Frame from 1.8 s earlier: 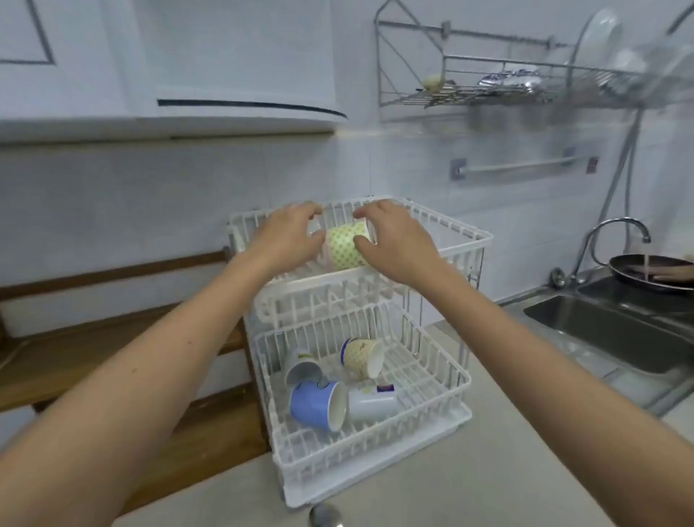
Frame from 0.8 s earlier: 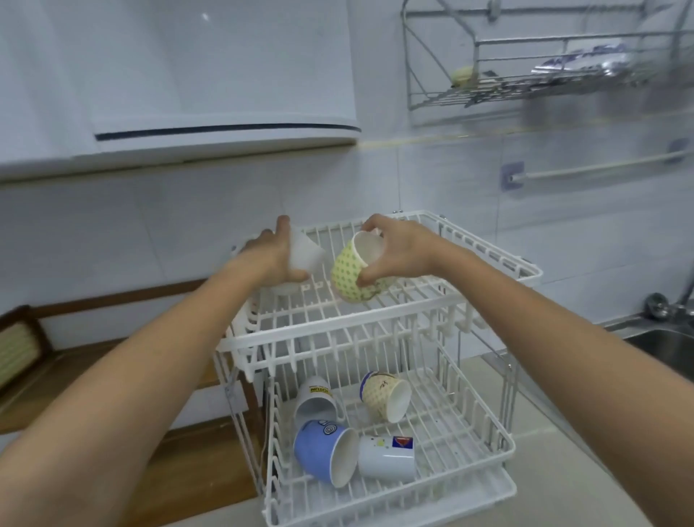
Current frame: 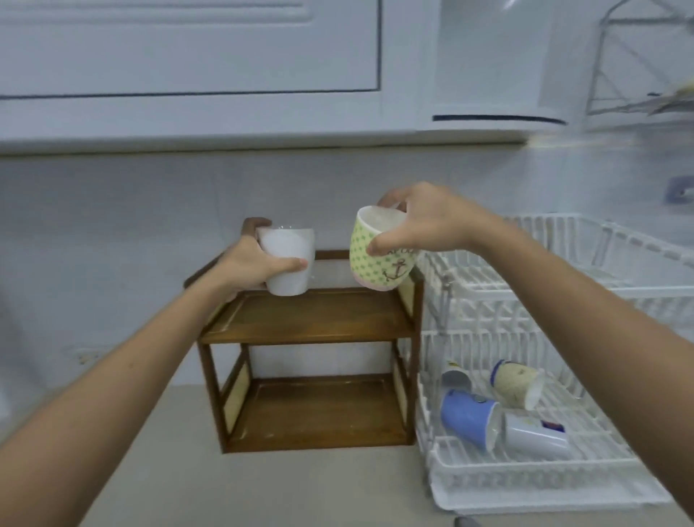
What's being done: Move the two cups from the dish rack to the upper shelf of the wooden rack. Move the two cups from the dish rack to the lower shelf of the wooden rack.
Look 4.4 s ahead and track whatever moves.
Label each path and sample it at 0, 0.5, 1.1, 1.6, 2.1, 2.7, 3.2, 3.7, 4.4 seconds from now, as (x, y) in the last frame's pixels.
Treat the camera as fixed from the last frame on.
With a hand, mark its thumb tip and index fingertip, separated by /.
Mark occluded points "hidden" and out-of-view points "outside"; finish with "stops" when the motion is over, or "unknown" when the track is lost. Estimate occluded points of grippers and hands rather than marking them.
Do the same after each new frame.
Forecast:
large white mug with yellow logo: (287, 260) (272, 291) (271, 295) (269, 294) (267, 289) stops
green patterned anchor mug: (383, 249) (328, 292) (320, 299) (319, 297) (314, 293) stops
blue mug: (471, 419) (471, 419) (471, 419) (471, 419) (471, 419) (471, 419) (471, 419) (484, 423) (474, 403)
left hand: (304, 262)/(271, 223) (292, 296)/(253, 271) (269, 291)/(272, 250) (284, 287)/(268, 264) (286, 282)/(259, 264) (306, 283)/(296, 253) (481, 424)/(503, 409) (474, 440)/(500, 389) (486, 433)/(468, 374)
right hand: (366, 245)/(375, 211) (305, 294)/(331, 265) (301, 300)/(317, 268) (308, 297)/(317, 264) (305, 292)/(313, 262) (337, 311)/(339, 279) (526, 417)/(519, 401) (540, 408)/(551, 388) (514, 392)/(530, 362)

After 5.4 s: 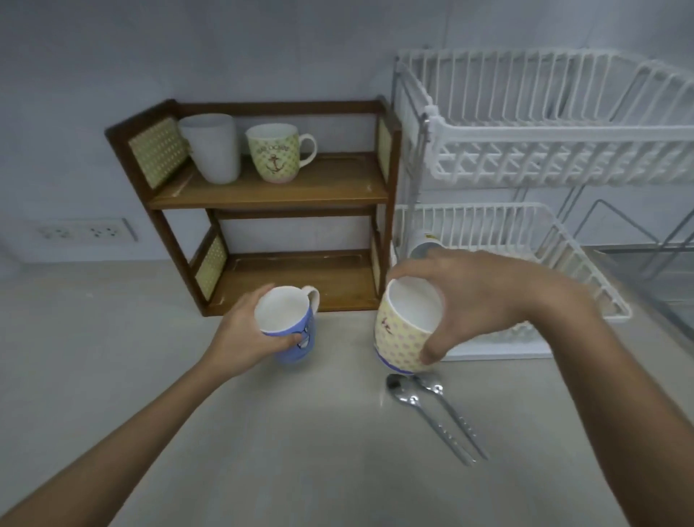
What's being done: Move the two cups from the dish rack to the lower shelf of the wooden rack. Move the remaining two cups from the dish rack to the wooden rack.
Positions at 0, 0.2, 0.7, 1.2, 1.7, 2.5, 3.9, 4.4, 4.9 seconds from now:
blue mug: (286, 324) (253, 293) (251, 268) (252, 274) (252, 271) (244, 271) stops
cream patterned mug with blue base: (408, 325) (324, 321) (302, 270) (292, 270) stops
small white mug with yellow logo: (426, 246) (426, 246) (426, 246) (426, 246) (426, 246) (426, 246) (471, 232) (443, 304) (296, 297)
slim white mug with blue and red logo: (502, 301) (502, 301) (502, 301) (502, 301) (502, 301) (502, 301) (537, 273) (550, 281) (359, 234)
left hand: (300, 338)/(277, 288) (268, 303)/(244, 265) (261, 267)/(237, 246) (262, 274)/(235, 252) (263, 275)/(233, 249) (424, 321)/(445, 311) (492, 230)/(453, 202) (469, 306)/(450, 250) (320, 291)/(311, 252)
right hand: (425, 365)/(384, 283) (327, 347)/(307, 287) (290, 281)/(299, 246) (284, 285)/(291, 248) (286, 286)/(292, 246) (478, 310)/(478, 291) (539, 275)/(546, 258) (543, 273)/(555, 256) (325, 230)/(353, 188)

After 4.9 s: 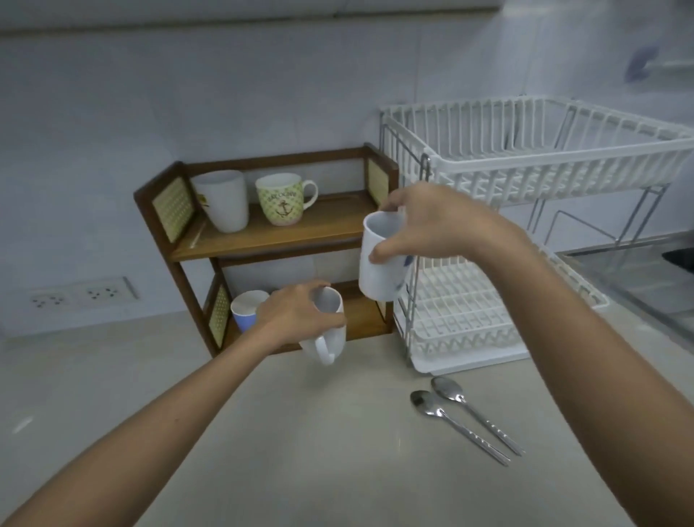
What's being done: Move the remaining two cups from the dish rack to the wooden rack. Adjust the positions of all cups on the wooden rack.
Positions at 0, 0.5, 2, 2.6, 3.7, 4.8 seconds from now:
small white mug with yellow logo: (324, 324) (309, 296) (358, 289) (358, 288) (346, 284) (346, 284)
slim white mug with blue and red logo: (385, 256) (342, 197) (338, 188) stops
left hand: (348, 315)/(330, 282) (328, 290)/(315, 264) (368, 294)/(355, 265) (365, 295)/(357, 268) (237, 178)/(222, 158) (235, 180)/(210, 181)
right hand: (362, 254)/(374, 218) (321, 184)/(342, 173) (347, 393)/(362, 360) (346, 394)/(362, 361) (265, 193)/(269, 164) (264, 205)/(280, 179)

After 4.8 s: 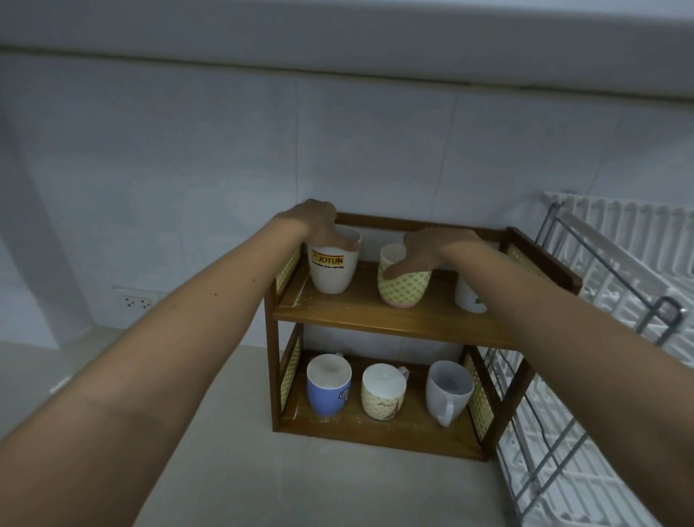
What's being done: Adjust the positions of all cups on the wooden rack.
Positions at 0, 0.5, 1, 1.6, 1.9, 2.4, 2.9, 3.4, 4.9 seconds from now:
green patterned anchor mug: (403, 277) (420, 277) (417, 273) (415, 277) (409, 274) stops
slim white mug with blue and red logo: (472, 293) (472, 293) (472, 293) (489, 287) (482, 283) stops
left hand: (361, 243)/(329, 233) (358, 240)/(326, 233) (394, 237)/(376, 211) (432, 275)/(418, 244) (426, 273)/(408, 246) (420, 264)/(416, 230) (313, 393)/(351, 352) (329, 395)/(343, 357) (405, 398)/(400, 355)
right hand: (384, 277)/(403, 247) (396, 273)/(413, 247) (440, 241)/(465, 228) (474, 277)/(481, 247) (493, 284)/(463, 250) (468, 266)/(462, 236) (378, 393)/(388, 370) (376, 402)/(368, 368) (449, 408)/(428, 360)

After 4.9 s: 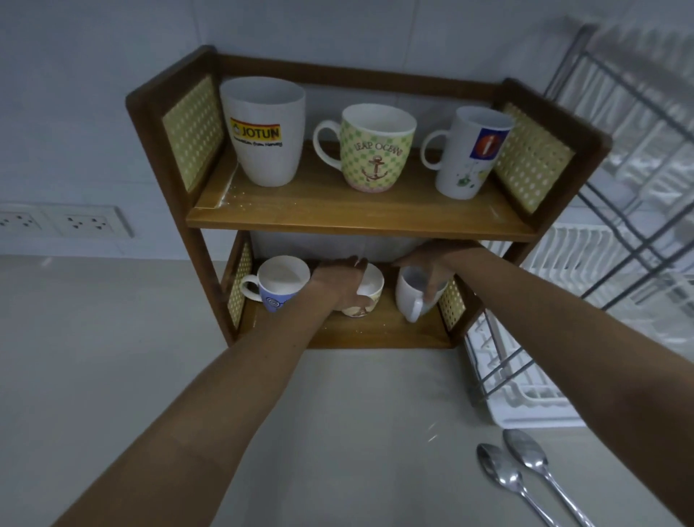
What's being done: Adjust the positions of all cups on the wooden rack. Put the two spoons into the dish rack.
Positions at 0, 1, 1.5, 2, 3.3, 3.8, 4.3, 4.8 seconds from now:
metal spoon: (520, 491) (520, 491) (520, 491) (520, 491) (571, 377) (534, 335) (513, 336) (534, 345)
metal spoon: (548, 477) (548, 477) (548, 477) (548, 477) (634, 347) (568, 331) (549, 334) (556, 336)
left hand: (373, 301)/(365, 255) (356, 300)/(352, 254) (360, 349)/(361, 314) outside/(542, 520) (596, 384)/(584, 375) (535, 338)/(543, 337) (520, 336)/(505, 339) (530, 329)/(519, 321)
right hand: (419, 305)/(396, 257) (401, 286)/(422, 257) (419, 323)/(432, 285) (557, 484)/(556, 477) (636, 359)/(636, 357) (566, 337)/(575, 338) (547, 339)/(554, 339) (574, 328)/(559, 328)

